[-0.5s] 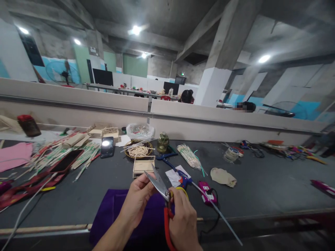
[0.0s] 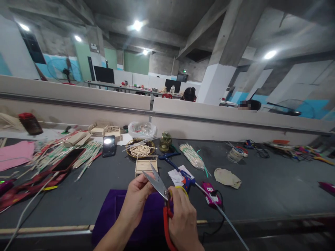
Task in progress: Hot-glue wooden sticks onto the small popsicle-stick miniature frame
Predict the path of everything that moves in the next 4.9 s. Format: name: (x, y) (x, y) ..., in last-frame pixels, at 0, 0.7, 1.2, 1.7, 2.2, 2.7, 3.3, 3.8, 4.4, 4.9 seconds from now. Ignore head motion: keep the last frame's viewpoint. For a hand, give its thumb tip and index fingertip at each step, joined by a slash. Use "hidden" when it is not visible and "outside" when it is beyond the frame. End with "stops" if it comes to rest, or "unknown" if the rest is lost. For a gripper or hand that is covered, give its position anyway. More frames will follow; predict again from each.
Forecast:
red and yellow handled scissors: (168, 197) (167, 191) (167, 194) (169, 194) (171, 194) (170, 195) (168, 191) (162, 193) (161, 195) (161, 197)
short wooden stick piece: (147, 179) (149, 173) (149, 175) (136, 169) hidden hidden (143, 168) (140, 175) hidden hidden
left hand: (158, 181)/(156, 180) (154, 173)/(154, 175) (155, 176)/(155, 177) (136, 170)/(134, 167) (137, 163)/(137, 164) (142, 164)/(143, 167) (144, 170)/(143, 171) (142, 177)/(144, 179) (142, 180)/(144, 185) (140, 181)/(145, 186)
right hand: (174, 209)/(168, 190) (172, 199)/(165, 188) (171, 200)/(165, 193) unknown

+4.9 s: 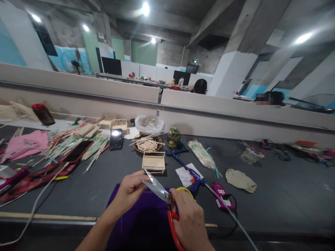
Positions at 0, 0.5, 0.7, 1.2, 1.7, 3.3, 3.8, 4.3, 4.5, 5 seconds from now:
red and yellow handled scissors: (170, 199) (179, 195) (170, 198) (173, 203) (212, 190) hidden hidden (189, 149) (194, 153) (177, 150)
short wooden stick piece: hidden (153, 182) (150, 181) (154, 185) (148, 176) (143, 179) stops
left hand: (148, 182)/(153, 188) (153, 182)/(154, 187) (153, 183)/(155, 189) (154, 185)/(154, 189) (149, 177)/(147, 179) (144, 179)/(143, 180) stops
right hand: (179, 214)/(170, 192) (179, 203)/(174, 192) (178, 209)/(170, 195) (178, 208)/(174, 207) (214, 198)/(215, 190) unknown

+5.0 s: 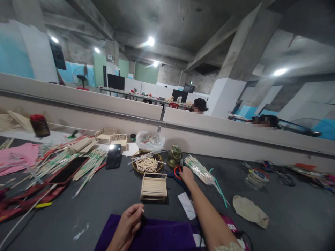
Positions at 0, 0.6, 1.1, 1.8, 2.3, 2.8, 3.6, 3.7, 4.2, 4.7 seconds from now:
blue hot glue gun: (202, 209) (203, 208) (206, 208) (212, 212) (208, 211) (218, 217) (214, 213) (215, 213) (212, 213) (204, 208)
white paper slip: (187, 206) (187, 206) (187, 206) (187, 206) (196, 209) (201, 211) (198, 210) (198, 209) (195, 211) (180, 198)
left hand: (142, 208)/(143, 208) (142, 208)/(143, 211) (143, 211)/(143, 210) (145, 214)/(145, 210) (189, 190)/(189, 191) unknown
right hand: (179, 170)/(182, 167) (206, 218)/(209, 228) (203, 217)/(204, 220) (208, 222)/(214, 226) (207, 223)/(211, 227) (216, 228)/(221, 228) (214, 228)/(219, 223) (214, 228)/(219, 223) (213, 228)/(217, 223) (205, 225)/(210, 219)

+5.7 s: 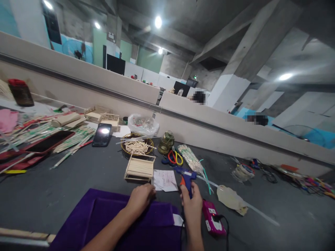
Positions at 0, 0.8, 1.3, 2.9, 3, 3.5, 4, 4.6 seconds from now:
blue hot glue gun: (186, 176) (171, 161) (159, 167) (148, 170) (147, 170) stops
short wooden stick piece: hidden (124, 151) (122, 153) (123, 164) (124, 165) stops
left hand: (154, 191)/(156, 193) (123, 154)/(123, 151) (122, 153)/(121, 151) (125, 165)/(125, 165) (125, 164)/(125, 164) (125, 165)/(126, 166) (124, 166)/(125, 168) (124, 165)/(124, 168)
right hand: (184, 185)/(186, 182) (163, 166)/(163, 164) (153, 171)/(151, 170) (144, 174)/(143, 175) (143, 175)/(142, 176) (142, 176)/(141, 181) (141, 177)/(140, 180) (141, 177)/(140, 178)

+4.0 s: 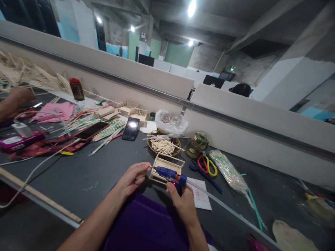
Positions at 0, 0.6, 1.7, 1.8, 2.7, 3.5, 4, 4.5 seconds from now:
right hand: (169, 183)/(167, 186) (169, 183)/(166, 182) (169, 184)/(166, 180) (169, 184)/(166, 178) (169, 185)/(166, 180) stops

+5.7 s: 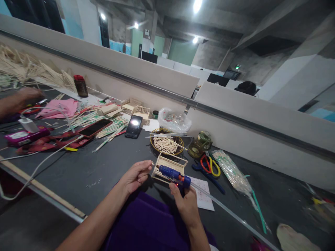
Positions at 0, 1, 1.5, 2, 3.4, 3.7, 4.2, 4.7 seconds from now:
blue hot glue gun: (176, 176) (178, 176) (177, 176) (188, 173) (188, 173) (189, 173) (189, 173) (195, 173)
left hand: (152, 162)/(152, 165) (153, 164)/(154, 166) (154, 166)/(154, 168) (156, 164)/(155, 167) (157, 167)/(157, 169) (153, 165)/(155, 165) (150, 169)/(157, 167) (151, 168)/(158, 168)
right hand: (172, 184)/(170, 182) (173, 183)/(172, 193) (173, 183)/(171, 193) (182, 179)/(178, 184) (183, 178)/(179, 186) (184, 177)/(180, 186) (184, 177)/(179, 185) (190, 176)/(183, 179)

